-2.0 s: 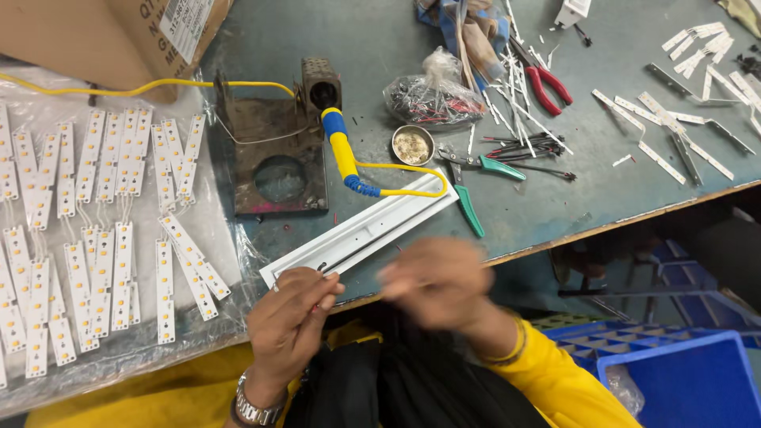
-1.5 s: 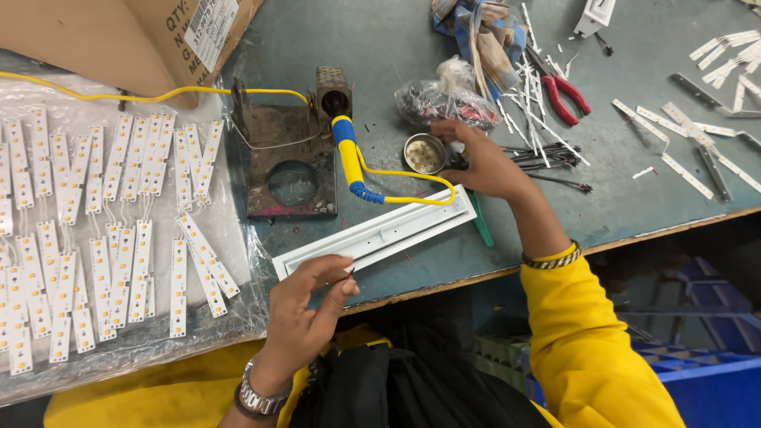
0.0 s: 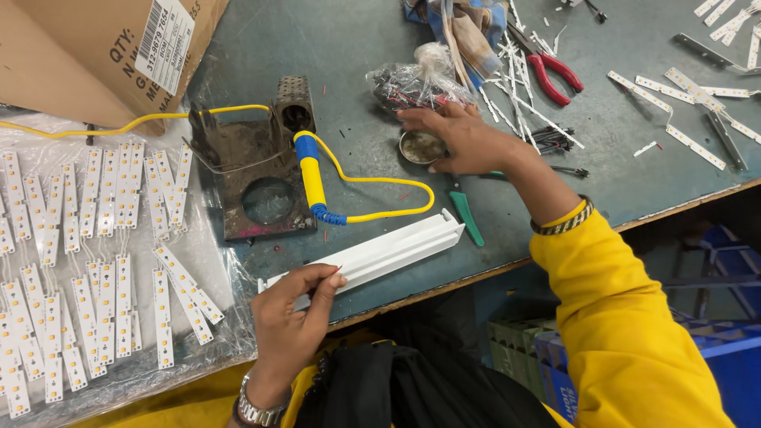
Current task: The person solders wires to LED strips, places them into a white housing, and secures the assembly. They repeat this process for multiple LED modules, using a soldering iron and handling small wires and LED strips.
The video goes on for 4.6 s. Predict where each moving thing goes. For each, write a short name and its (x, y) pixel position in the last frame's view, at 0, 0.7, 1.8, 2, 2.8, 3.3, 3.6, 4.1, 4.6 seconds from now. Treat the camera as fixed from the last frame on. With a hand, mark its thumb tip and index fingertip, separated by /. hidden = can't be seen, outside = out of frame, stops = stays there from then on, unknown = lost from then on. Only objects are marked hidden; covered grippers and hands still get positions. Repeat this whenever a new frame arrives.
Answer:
white light housing: (366, 259) (353, 270) (357, 270) stops
round metal flux tin: (423, 145) (427, 302) (365, 313) (368, 310) (384, 306) (386, 302) (382, 307) (373, 317) (372, 322)
short black and red lead wire: (333, 275) (334, 297) (350, 313) (352, 312) (353, 300) (354, 300) (358, 310) stops
left hand: (336, 276)/(332, 266) (343, 298)/(343, 287) (353, 316)/(352, 313) (357, 317)/(354, 314) (357, 302)/(354, 303) (357, 304)/(356, 305) (364, 311)/(360, 315) (360, 310)/(357, 313) (359, 308)/(355, 313)
right hand: (433, 176)/(400, 112) (437, 338)/(462, 244) (380, 305)/(377, 281) (381, 303)/(380, 282) (387, 320)/(371, 287) (391, 313)/(388, 269) (390, 305)/(401, 274) (387, 303)/(397, 304) (385, 305)/(394, 313)

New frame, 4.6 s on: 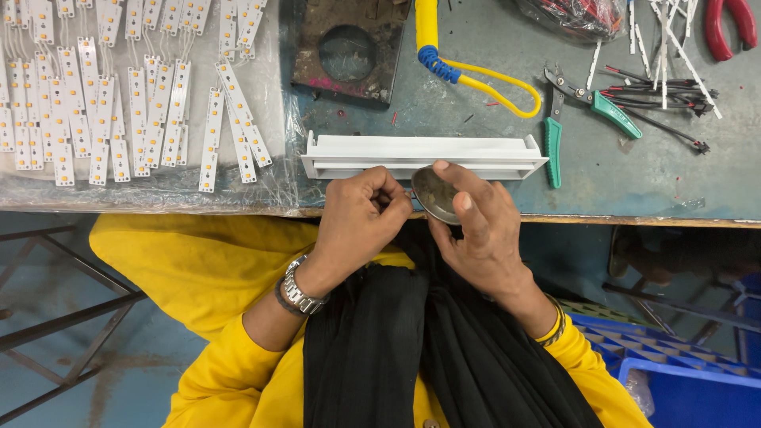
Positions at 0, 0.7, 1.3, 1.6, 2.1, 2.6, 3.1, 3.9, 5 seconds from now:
left hand: (404, 197)/(398, 202) (416, 195)/(399, 202) (416, 195)/(400, 202) (412, 198)/(400, 201) (416, 195)/(400, 202) (412, 203)/(402, 202) (409, 205)/(402, 205) (409, 203)/(401, 204) (408, 212)/(400, 210)
right hand: (431, 205)/(467, 193) (432, 206)/(474, 189) (432, 208)/(471, 190) (435, 206)/(475, 186) (434, 209)/(471, 188) (437, 206)/(477, 182) (436, 207)/(471, 194) (438, 211)/(473, 201) (434, 213)/(457, 170)

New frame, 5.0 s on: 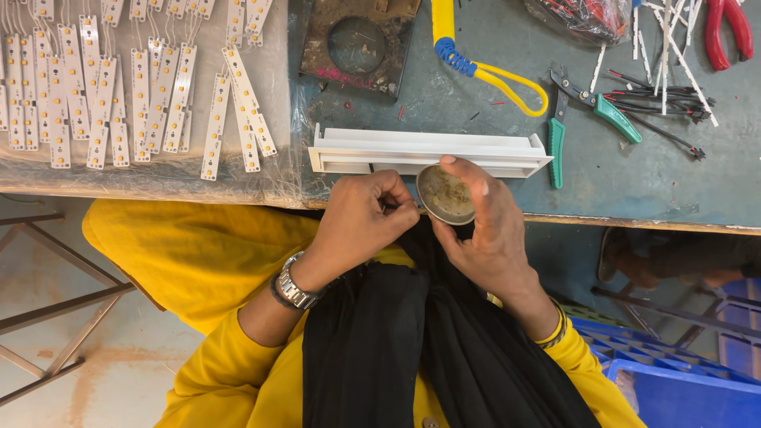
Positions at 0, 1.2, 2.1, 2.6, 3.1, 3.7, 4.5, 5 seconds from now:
round metal flux tin: (447, 194) (440, 198) (460, 197) (459, 198) (460, 201) (454, 206) (497, 194) (604, 73)
short black and red lead wire: (408, 207) (406, 202) (413, 210) (412, 210) (411, 210) (407, 205) (410, 192) (393, 183)
left hand: (411, 208)/(403, 205) (412, 205)/(404, 205) (420, 215)/(409, 213) (418, 215)/(408, 213) (417, 214)/(407, 211) (410, 209)/(404, 208) (408, 196)/(403, 201) (391, 189)/(385, 190)
right hand: (437, 209)/(464, 166) (431, 209)/(466, 191) (442, 214)/(515, 168) (441, 215)/(510, 170) (442, 218)/(510, 174) (441, 222)/(477, 176) (475, 224)/(559, 151) (565, 112)/(687, 13)

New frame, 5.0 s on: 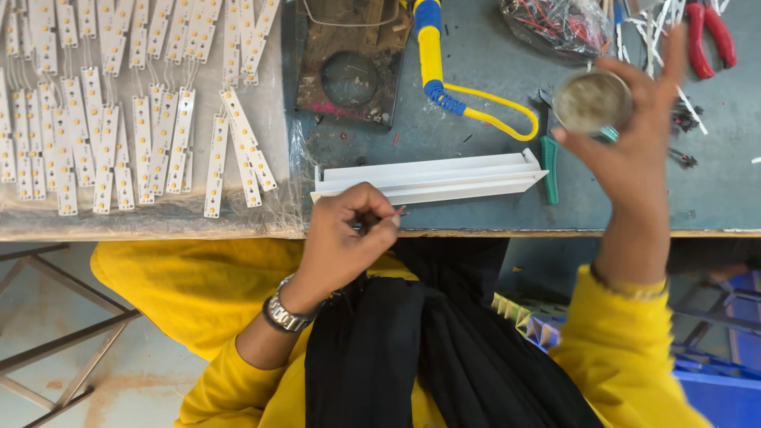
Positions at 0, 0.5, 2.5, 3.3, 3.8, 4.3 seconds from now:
white light housing: (428, 180) (396, 180) (355, 197) (394, 207) (412, 199) (437, 181)
round metal flux tin: (592, 102) (508, 71) stops
linked pair of white LED strips: hidden hidden hidden hidden (660, 290) (480, 211)
short black and red lead wire: (394, 214) (391, 215) (374, 224) (376, 223) (370, 224) (372, 184)
left hand: (392, 220)/(386, 221) (392, 221)/(383, 217) (383, 248)/(374, 238) (382, 238)/(374, 234) (379, 226)/(374, 226) (371, 190)/(369, 192)
right hand: (556, 136)/(668, 46) (523, 89)/outside (246, 91)/(230, 80) unknown

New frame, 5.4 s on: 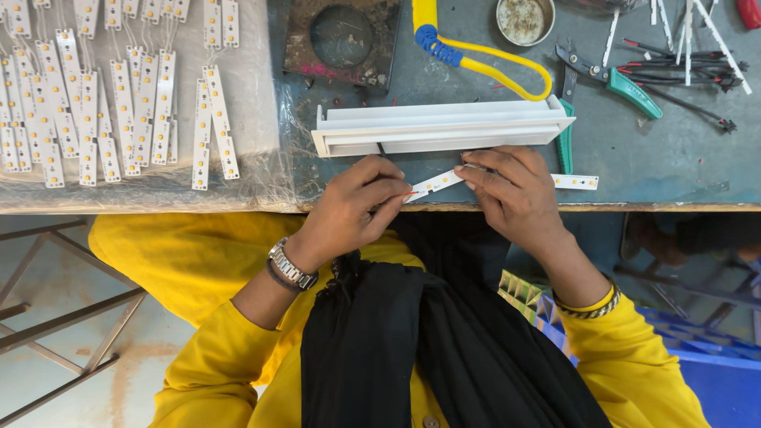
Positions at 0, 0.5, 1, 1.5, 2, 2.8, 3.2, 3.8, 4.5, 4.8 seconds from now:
yellow and blue soldering iron: (423, 10) (423, 10) (423, 10) (423, 10) (423, 10) (423, 10) (423, 10) outside (715, 69) (703, 145)
linked pair of white LED strips: (493, 180) (489, 176) (488, 175) (473, 175) (476, 164) stops
green-handled wire stripper: (592, 92) (592, 92) (592, 92) (592, 92) (592, 92) (620, 42) (601, 51) stops
short black and red lead wire: (400, 191) (391, 171) (388, 173) (383, 172) (377, 172) (376, 170) (382, 167) (385, 165) stops
right hand: (468, 183)/(459, 169) (452, 185)/(447, 168) (455, 188)/(450, 171) (522, 193)/(527, 174) (658, 158)/(666, 144) (591, 129)/(606, 108) (437, 152)/(470, 52) outside outside/(726, 147) (745, 161)/(707, 151)

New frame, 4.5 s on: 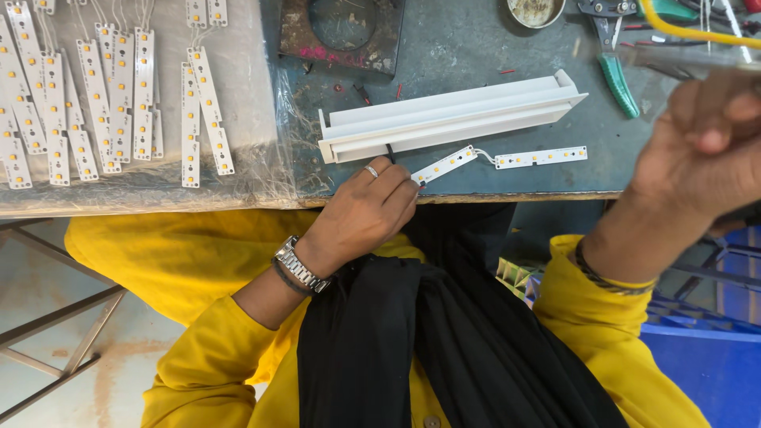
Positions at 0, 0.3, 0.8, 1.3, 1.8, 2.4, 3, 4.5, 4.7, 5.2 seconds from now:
yellow and blue soldering iron: (725, 57) (713, 134) (677, 178) (674, 182) (632, 184) (606, 180) (612, 183) (612, 175) (607, 173) (620, 174)
right hand: outside/(729, 135) (749, 150)/(712, 140) (700, 180)/(678, 174) (691, 191)/(682, 190) (604, 184)/(623, 170) (552, 182)/(555, 171) (557, 184)/(557, 174) (544, 179)/(545, 169) (536, 179)/(540, 171) (549, 179)/(552, 168)

